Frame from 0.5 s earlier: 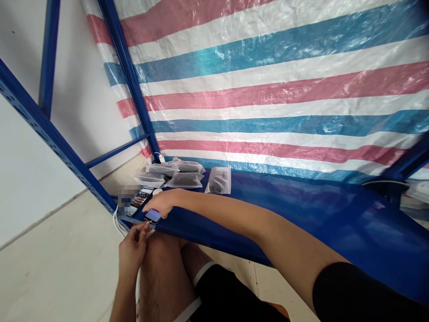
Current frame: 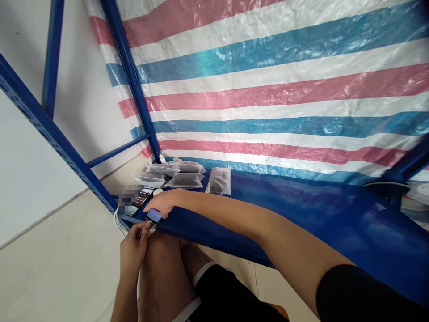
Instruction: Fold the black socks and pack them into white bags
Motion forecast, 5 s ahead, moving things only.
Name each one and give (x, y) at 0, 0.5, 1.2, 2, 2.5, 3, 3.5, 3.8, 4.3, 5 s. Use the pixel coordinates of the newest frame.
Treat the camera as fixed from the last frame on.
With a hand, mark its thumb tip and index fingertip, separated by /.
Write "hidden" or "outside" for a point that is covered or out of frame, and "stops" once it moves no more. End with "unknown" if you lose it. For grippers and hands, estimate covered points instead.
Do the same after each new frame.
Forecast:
white translucent bag: (219, 181) (216, 184) (241, 179) (233, 179) (247, 179) (242, 180) (253, 179) (252, 187) (244, 184) (231, 185)
black socks: hidden hidden hidden hidden (244, 181) (251, 184) (258, 181) (253, 190) (260, 188) (264, 179)
white charging cable: (125, 233) (129, 239) (141, 243) stops
left hand: (149, 224)/(149, 223) (158, 214)/(159, 207) (227, 184)/(234, 182) (243, 192)/(246, 191) (226, 182)/(228, 180) (234, 191)/(245, 186) (241, 187)/(234, 169) (240, 187)/(241, 195) (232, 180)/(232, 184) (239, 191)/(240, 187)
right hand: (165, 215)/(146, 213) (214, 182)/(198, 179) (260, 186)/(254, 185) (252, 194)/(245, 180) (270, 180)/(268, 170) (255, 189)/(249, 182) (255, 186)/(257, 176) (251, 195)/(247, 187) (260, 180)/(254, 183) (267, 175)/(262, 177)

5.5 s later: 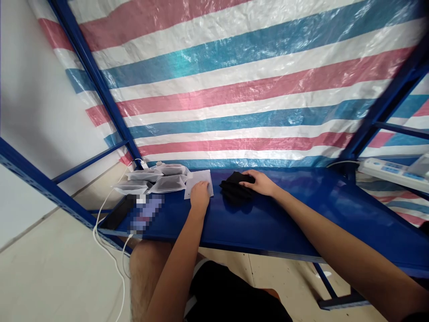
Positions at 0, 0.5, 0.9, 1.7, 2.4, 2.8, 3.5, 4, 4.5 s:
white translucent bag: (198, 182) (194, 182) (195, 182) (195, 182) (195, 182) (196, 181) (198, 184) (202, 188) (208, 194)
white translucent bag: (168, 184) (168, 184) (168, 184) (168, 184) (168, 184) (168, 184) (168, 184) (165, 184) (204, 164)
black socks: (237, 189) (239, 191) (248, 183) (258, 202) (251, 200) (245, 202) (300, 202) (315, 198) (315, 198)
left hand: (205, 187)/(210, 184) (220, 185)/(221, 178) (221, 186)/(225, 184) (211, 186)/(212, 186) (211, 186)/(212, 186) (207, 187)/(212, 183) (208, 185)/(213, 183) unknown
right hand: (241, 182)/(240, 174) (243, 188)/(241, 185) (266, 166)/(264, 158) (255, 175)/(264, 171) (249, 167)/(243, 167) (238, 194)/(235, 181) (232, 185)/(228, 179) (178, 190)/(176, 189) (218, 161)/(219, 162)

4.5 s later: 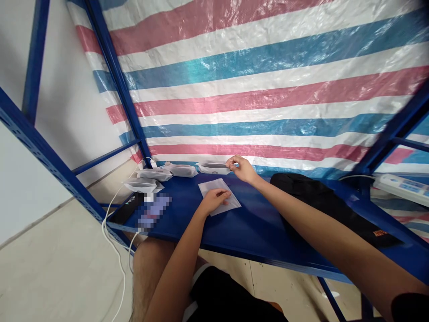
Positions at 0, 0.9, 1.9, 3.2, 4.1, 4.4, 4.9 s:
white translucent bag: (219, 196) (219, 194) (219, 194) hidden (214, 202) (219, 206) hidden
white translucent bag: (214, 167) (236, 181) (226, 182) (205, 194) (203, 195) (203, 197) (206, 196)
black socks: hidden hidden (235, 184) (250, 174) (246, 176) (237, 179) (226, 181)
left hand: (231, 192)/(232, 194) (224, 187)/(224, 180) (222, 183)/(220, 175) (198, 188)/(191, 183) (215, 195)/(208, 185) (225, 191)/(216, 177) (221, 180)/(222, 179)
right hand: (227, 165)/(228, 166) (230, 189)/(224, 188) (234, 188)/(233, 175) (253, 175)/(252, 173) (248, 177)/(246, 175) (242, 173)/(239, 173) (229, 190)/(232, 187)

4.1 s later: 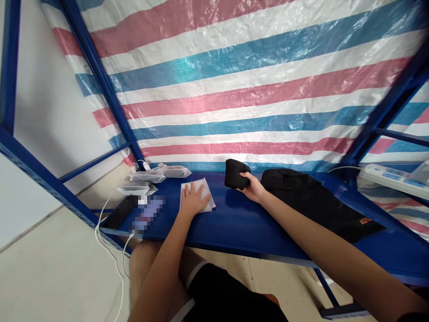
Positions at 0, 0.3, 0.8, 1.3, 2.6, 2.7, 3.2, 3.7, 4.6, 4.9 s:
white translucent bag: (196, 195) (194, 198) (196, 197) (196, 197) (196, 197) (196, 197) (196, 197) (196, 197) (198, 200) (205, 208)
black socks: (237, 174) (228, 177) (217, 180) (221, 179) (322, 198) (322, 198) (310, 202) (307, 204) (313, 204) (313, 204)
left hand: (209, 194)/(202, 185) (218, 190)/(209, 177) (212, 179)/(214, 178) (201, 173)/(201, 168) (195, 178)/(198, 176) (192, 180)/(195, 179) (190, 183)/(193, 181) (189, 184)/(192, 182) (190, 190)/(190, 186) (199, 194)/(200, 193)
right hand: (240, 174)/(238, 173) (233, 171)/(231, 172) (221, 189)/(225, 185) (240, 183)/(238, 177) (324, 177)/(328, 174) (316, 174)/(317, 173) (282, 182)/(276, 176) (296, 173)/(306, 176) (185, 176)/(182, 165) (194, 170)/(189, 171)

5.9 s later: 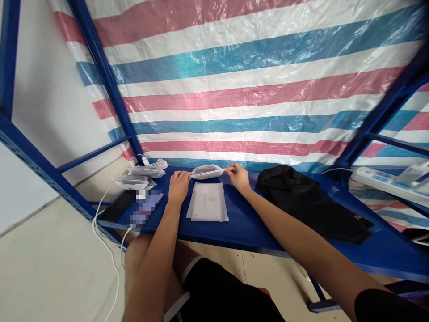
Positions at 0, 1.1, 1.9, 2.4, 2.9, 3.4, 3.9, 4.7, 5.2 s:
white translucent bag: (207, 172) (208, 165) (206, 173) (200, 172) (198, 177) (207, 198) (211, 197) (214, 199) (214, 199)
black socks: (207, 172) (211, 167) (208, 174) (223, 173) (219, 177) (230, 194) (230, 178) (219, 175) (217, 175)
left hand: (190, 178)/(194, 175) (188, 173)/(186, 166) (192, 174)/(194, 176) (184, 172)/(184, 175) (188, 171)/(188, 175) (195, 191)/(196, 188) (224, 197)/(222, 187) (210, 174)/(210, 168) (205, 174)/(213, 170)
right hand: (226, 170)/(226, 165) (214, 174)/(217, 161) (211, 181)/(209, 176) (224, 171)/(220, 169) (224, 179)/(218, 178) (231, 195)/(229, 195) (231, 170)/(231, 175) (230, 175)/(232, 174) (222, 185)/(226, 167)

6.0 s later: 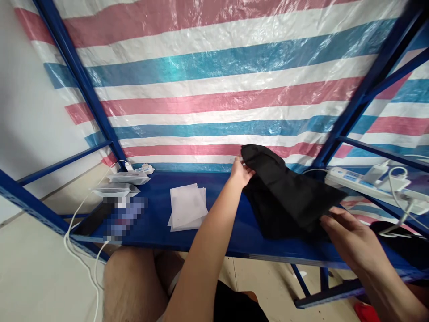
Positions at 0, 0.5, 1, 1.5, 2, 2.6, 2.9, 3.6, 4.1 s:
white translucent bag: (187, 205) (187, 205) (189, 209) (193, 212) (197, 198) (195, 187) (195, 189) (193, 199) (185, 214)
black socks: (290, 186) (291, 201) (290, 203) (277, 209) (282, 202) stops
left hand: (239, 156)/(248, 157) (205, 170)/(206, 170) (193, 200)/(189, 182) (193, 198)/(189, 194) (191, 187)/(189, 182) (191, 184)/(190, 179) (187, 182)/(187, 178) (177, 182)/(168, 173) (150, 178)/(143, 179)
right hand: (319, 215)/(321, 208) (318, 191)/(317, 190) (283, 175)/(277, 171) (235, 176)/(230, 173) (207, 197)/(206, 192) (206, 187)/(207, 178) (207, 185)/(208, 180) (210, 194)/(209, 185) (207, 217)/(201, 219)

